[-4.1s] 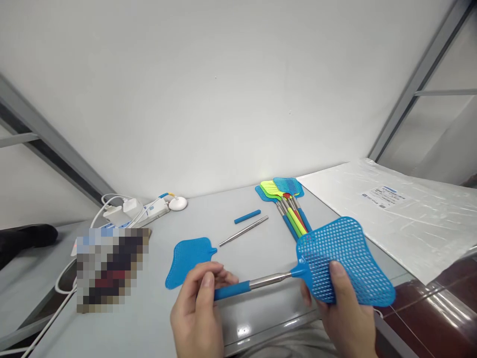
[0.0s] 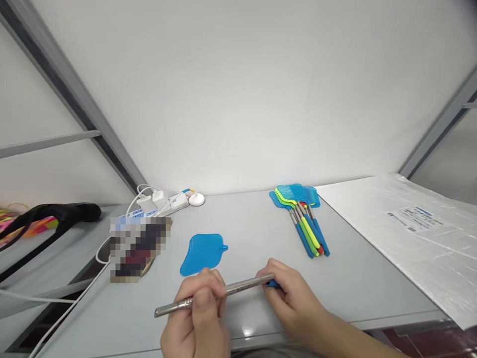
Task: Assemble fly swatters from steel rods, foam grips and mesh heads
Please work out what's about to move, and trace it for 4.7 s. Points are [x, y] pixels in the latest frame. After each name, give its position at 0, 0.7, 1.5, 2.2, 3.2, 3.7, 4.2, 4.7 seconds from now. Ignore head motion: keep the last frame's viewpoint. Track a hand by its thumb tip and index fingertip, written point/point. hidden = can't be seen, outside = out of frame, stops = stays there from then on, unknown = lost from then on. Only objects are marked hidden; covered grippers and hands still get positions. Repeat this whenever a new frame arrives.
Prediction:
telescopic steel rod: [218, 293] [218, 294] [238, 273] [280, 251] [261, 250] [265, 245] [268, 243] [254, 244]
blue foam grip: [274, 283] [274, 287] [285, 290] [290, 275] [266, 275] [269, 272] [271, 269] [273, 266]
left hand: [207, 285]/[222, 298] [200, 291]/[217, 308] [222, 255]/[233, 270] [280, 249]/[289, 243] [268, 243]/[272, 256] [268, 249]/[274, 262] [268, 255]/[276, 267] [218, 261]/[213, 240]
right hand: [270, 289]/[259, 293] [271, 293]/[256, 295] [274, 292]/[261, 296] [272, 270]/[268, 276] [261, 282]/[262, 290] [264, 280]/[262, 292] [265, 282]/[265, 297] [270, 272]/[267, 274]

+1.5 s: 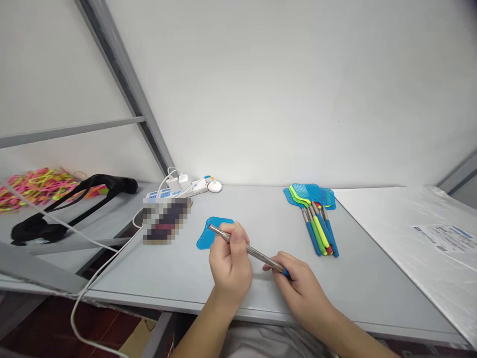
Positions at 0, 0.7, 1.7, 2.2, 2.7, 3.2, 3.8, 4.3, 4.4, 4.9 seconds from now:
telescopic steel rod: [247, 250] [288, 238] [270, 234] [274, 231] [277, 230] [263, 231] [261, 243] [263, 249] [263, 251] [259, 252]
blue foam grip: [288, 274] [294, 262] [272, 258] [274, 256] [276, 255] [278, 253] [285, 258] [292, 263] stops
blue mesh swatter head: [213, 232] [213, 232] [213, 232] [213, 232] [213, 232] [222, 231] [231, 236] [231, 238] [231, 239] [237, 239]
left hand: [237, 228]/[244, 243] [288, 232]/[298, 230] [278, 226]/[281, 238] [277, 233]/[281, 245] [276, 237]/[282, 250] [229, 239]/[227, 221] [235, 250]/[241, 235] [234, 252]/[242, 235] [236, 253]/[243, 235] [237, 249]/[250, 231]
right hand: [277, 274]/[264, 274] [278, 254]/[274, 259] [266, 263]/[267, 270] [270, 262]/[266, 272] [270, 264]/[269, 277] [275, 257]/[272, 260] [284, 260]/[276, 251] [288, 264]/[279, 258] [288, 265]/[279, 260] [287, 270]/[275, 260]

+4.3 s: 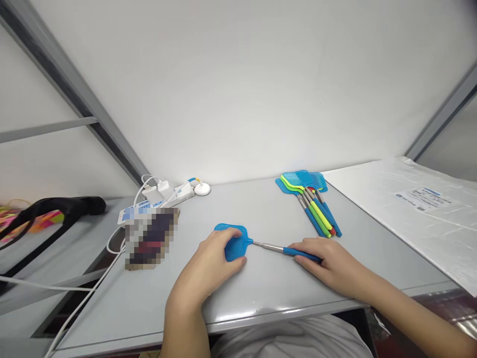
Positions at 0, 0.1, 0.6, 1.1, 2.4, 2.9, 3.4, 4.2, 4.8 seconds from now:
telescopic steel rod: [269, 247] [269, 249] [266, 251] [270, 240] [276, 244] [281, 268] [288, 229] [292, 246] [318, 249]
blue foam grip: [301, 255] [301, 257] [301, 257] [307, 252] [311, 253] [317, 272] [325, 248] [314, 260] hidden
blue mesh swatter head: [232, 243] [232, 243] [238, 242] [239, 240] [228, 235] [229, 253] [234, 201] [229, 211] [270, 230]
left hand: [239, 258]/[243, 236] [241, 258]/[244, 237] [241, 254]/[251, 231] [239, 253]/[253, 228] [205, 214]/[188, 197] [219, 221]/[212, 213] [223, 224]/[200, 196] [255, 226]/[272, 219] [308, 244]/[312, 234]
right hand: [298, 257]/[287, 252] [298, 258]/[287, 254] [299, 263]/[283, 255] [304, 255]/[292, 243] [305, 257]/[292, 249] [304, 274]/[292, 272] [312, 249]/[301, 241] [314, 256]/[307, 276] [315, 252]/[307, 248]

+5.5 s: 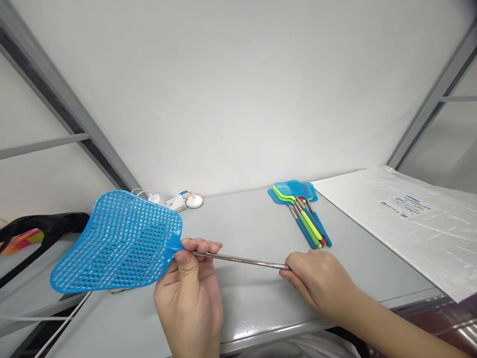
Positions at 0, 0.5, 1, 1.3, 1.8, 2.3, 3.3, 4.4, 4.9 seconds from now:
telescopic steel rod: [242, 261] [224, 259] [262, 241] [253, 247] [243, 235] [278, 229] [261, 222] [298, 253] [323, 253]
blue foam grip: hidden hidden hidden hidden [380, 216] [420, 217] [446, 166] hidden hidden
blue mesh swatter head: [119, 244] [31, 263] [78, 261] [97, 268] outside [46, 252] [12, 292] [68, 248] [142, 238]
left hand: [179, 247]/[193, 246] [95, 251]/[106, 256] [193, 245]/[207, 241] [214, 248]/[228, 242] [137, 244]/[149, 244] [159, 236]/[170, 235] [204, 233]/[215, 229] [160, 248]/[171, 242] [214, 240]/[227, 239]
right hand: [286, 270]/[297, 281] [315, 259]/[332, 267] unknown

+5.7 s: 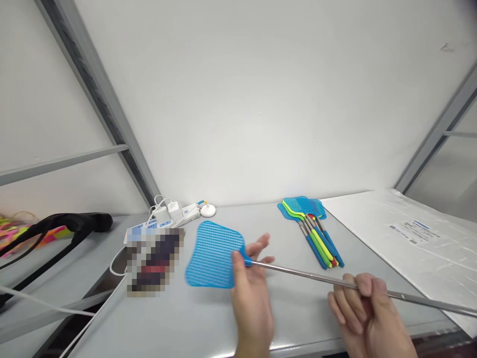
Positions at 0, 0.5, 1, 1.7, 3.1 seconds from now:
telescopic steel rod: [358, 287] [337, 256] [298, 248] [270, 273] [288, 247]
blue foam grip: hidden hidden [410, 256] [359, 283] [317, 278]
blue mesh swatter head: [216, 256] [188, 262] [174, 233] [168, 265] [252, 213]
left hand: [227, 254]/[248, 250] [211, 251]/[231, 246] [180, 236]/[188, 223] [191, 262]/[211, 240] [277, 221]/[288, 223]
right hand: [385, 275]/[375, 296] [382, 249]/[370, 254] [412, 245]/[410, 256] [362, 268]/[351, 275] [324, 290]/[316, 276]

